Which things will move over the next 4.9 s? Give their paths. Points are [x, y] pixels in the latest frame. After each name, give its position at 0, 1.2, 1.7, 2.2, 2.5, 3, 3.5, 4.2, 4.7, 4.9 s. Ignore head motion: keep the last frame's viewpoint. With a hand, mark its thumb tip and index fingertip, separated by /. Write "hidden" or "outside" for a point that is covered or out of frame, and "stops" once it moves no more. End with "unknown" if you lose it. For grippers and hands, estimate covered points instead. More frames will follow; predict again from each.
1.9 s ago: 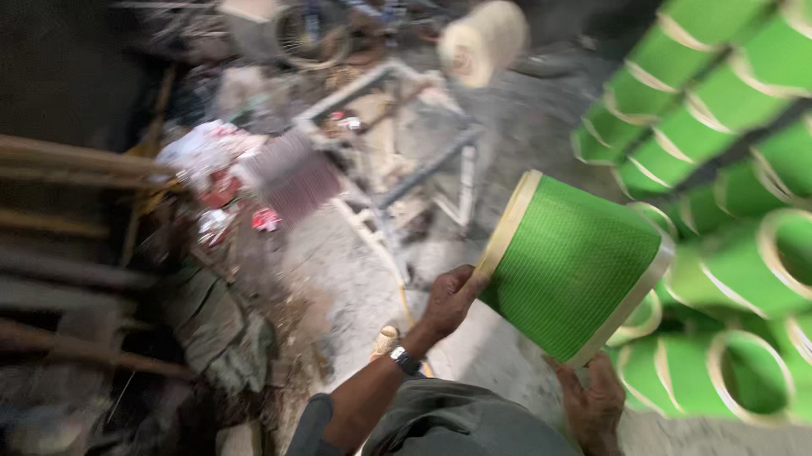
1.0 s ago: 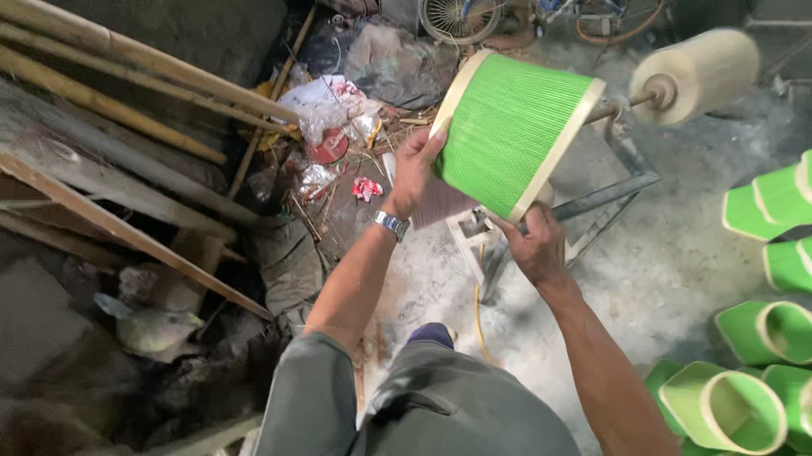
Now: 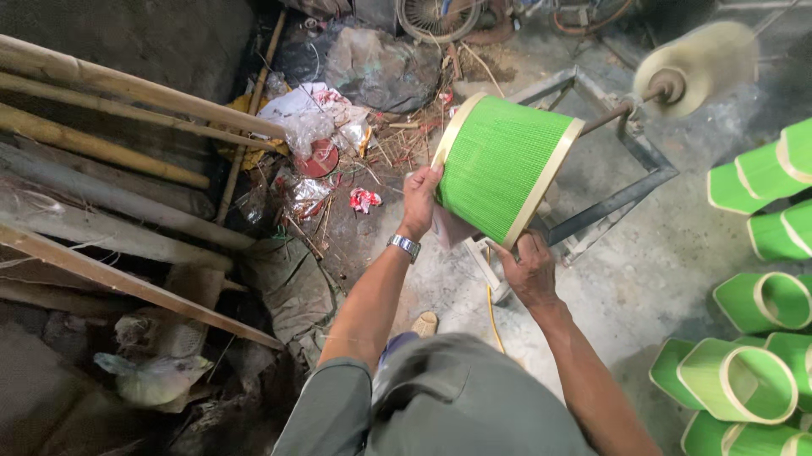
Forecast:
green woven basket with cream rim: [506, 170] [511, 177] [518, 176] [516, 167] [506, 158] [516, 164] [510, 167] [499, 160] stops
left hand: [439, 168]/[443, 180] [446, 173]/[450, 191] [453, 182]/[460, 190] [450, 179]/[459, 178] [441, 166]/[453, 178] [448, 164]/[461, 175] [436, 174]/[445, 190] [425, 175]/[442, 169] [427, 176]/[445, 170] [438, 192]/[435, 173]
right hand: [491, 247]/[511, 244] [519, 229]/[537, 221] [523, 225]/[544, 228] [520, 221]/[546, 222] [511, 229]/[542, 207] [516, 231]/[543, 215] [519, 231]/[540, 213] [511, 225]/[538, 184] [513, 229]/[544, 184] [512, 226]/[543, 178]

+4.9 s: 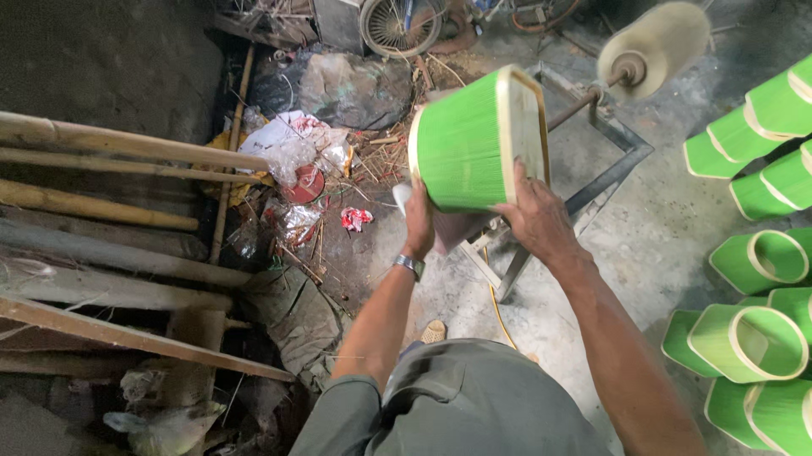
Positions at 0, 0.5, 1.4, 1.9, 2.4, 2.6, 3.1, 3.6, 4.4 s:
green woven basket with cream rim: [477, 142] [477, 147] [478, 163] [465, 153] [465, 158] [469, 176] [475, 151] [507, 139] [483, 154]
left hand: [422, 188]/[418, 170] [414, 183]/[429, 185] [415, 193]/[428, 184] [412, 185]/[422, 175] [415, 200]/[436, 196] [420, 207]/[440, 213] [483, 181]/[464, 180] [482, 216]/[479, 208] [454, 219]/[450, 219]
right hand: [497, 209]/[519, 158] [493, 209]/[509, 168] [495, 202]/[516, 154] [489, 218]/[521, 160] [494, 209]/[522, 148] [505, 218]/[533, 160] [555, 192]/[576, 154] [558, 180]/[571, 158] [541, 182]/[556, 144]

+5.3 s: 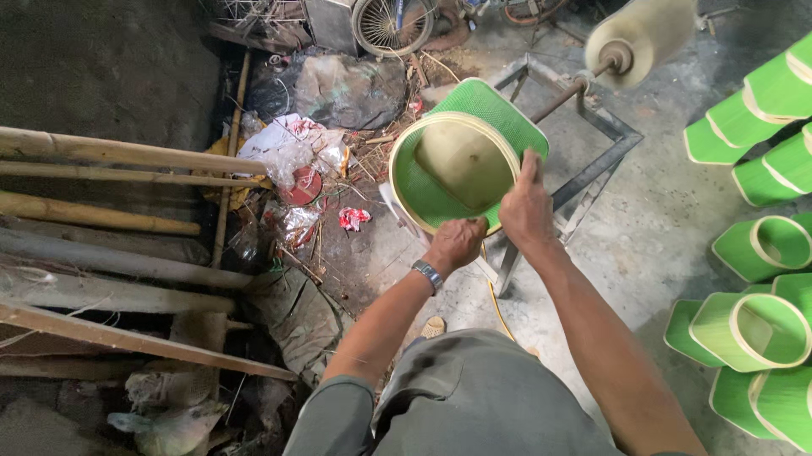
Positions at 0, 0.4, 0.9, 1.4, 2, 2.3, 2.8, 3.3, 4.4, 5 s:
left hand: [478, 230]/[477, 229] [467, 233]/[465, 231] [467, 240]/[467, 239] [475, 238]/[476, 229] [480, 238]/[481, 230] [456, 245]/[459, 241] [473, 247]/[475, 247] [459, 236]/[462, 227] [459, 244]/[466, 238] [459, 230]/[463, 216]
right hand: [514, 187]/[532, 146] [517, 186]/[533, 147] [509, 195]/[524, 152] [514, 193]/[525, 150] [509, 189]/[510, 149] [518, 183]/[521, 137] [518, 192]/[533, 145] [507, 186]/[548, 131] [506, 184]/[521, 133] [496, 184]/[522, 127]

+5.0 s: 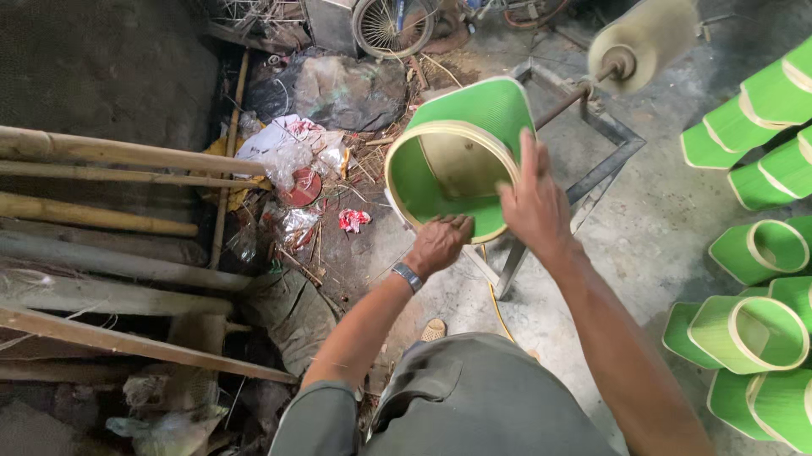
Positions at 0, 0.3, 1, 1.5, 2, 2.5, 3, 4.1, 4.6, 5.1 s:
green woven basket with cream rim: [459, 161] [476, 168] [485, 164] [613, 227] [730, 325] outside outside outside outside outside
left hand: [464, 232]/[468, 219] [500, 249]/[502, 226] [522, 246]/[519, 244] [561, 243]/[573, 232] [697, 306]/[698, 313] [798, 410]/[797, 404] outside outside outside [732, 418]/[722, 397]
right hand: [505, 187]/[533, 130] [515, 203]/[528, 154] [509, 184]/[525, 141] [704, 336]/[687, 302] [731, 422]/[740, 413] outside outside outside outside outside

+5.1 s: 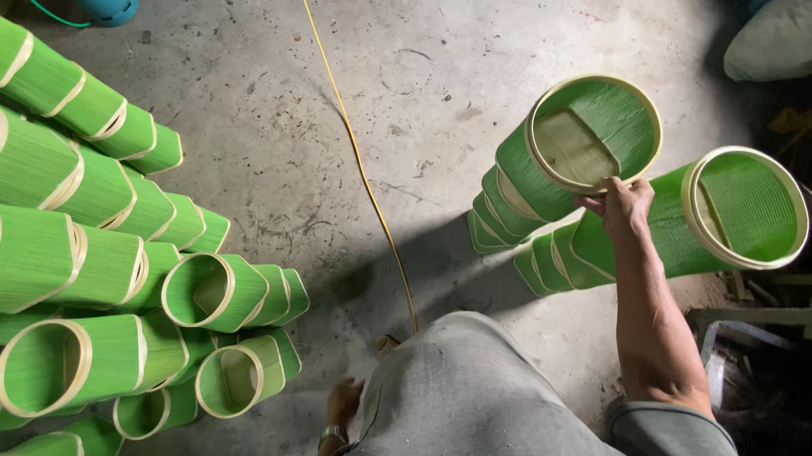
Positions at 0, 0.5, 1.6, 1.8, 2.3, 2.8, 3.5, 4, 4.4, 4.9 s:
green woven basket with cream rim: [581, 146] [551, 178] hidden hidden hidden hidden hidden hidden hidden hidden
green woven basket with cream rim: [213, 293] [213, 293] [213, 293] [214, 277] [229, 271] [321, 326] outside hidden hidden hidden
left hand: [371, 372]/[359, 381] [367, 372]/[365, 388] [283, 273]/[260, 267] [284, 281]/[261, 268] [272, 280]/[271, 275] [320, 348]/[327, 345] outside outside outside outside
right hand: [608, 179]/[605, 172] [571, 203]/[572, 205] [429, 271]/[434, 251] [409, 268]/[415, 249] unknown

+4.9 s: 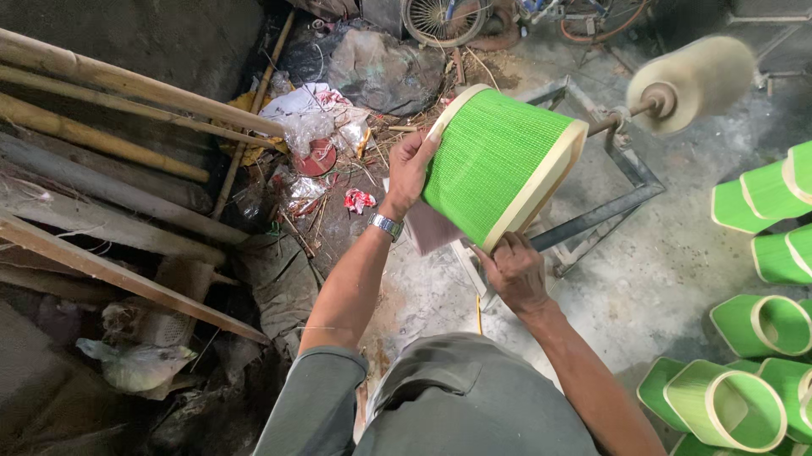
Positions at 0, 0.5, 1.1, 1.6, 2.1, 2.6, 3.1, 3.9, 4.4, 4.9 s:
green woven basket with cream rim: [502, 166] [494, 156] [509, 173] [526, 181] [517, 188] [512, 189] [510, 188] [504, 191] stops
left hand: [436, 136]/[440, 151] [426, 139]/[434, 154] [442, 136]/[448, 150] [473, 138]/[475, 149] [460, 141]/[456, 164] [447, 151]/[452, 167] [448, 152]/[448, 165] [434, 167]/[436, 185] [444, 165]/[444, 182] [437, 165]/[444, 189]
right hand: [477, 252]/[492, 248] [489, 243]/[514, 227] [471, 253]/[499, 251] [489, 260]/[508, 262] [483, 261]/[507, 265] [488, 257]/[509, 255] [497, 244]/[522, 242] [483, 246]/[508, 238] [493, 244]/[512, 242] [488, 242]/[514, 231]

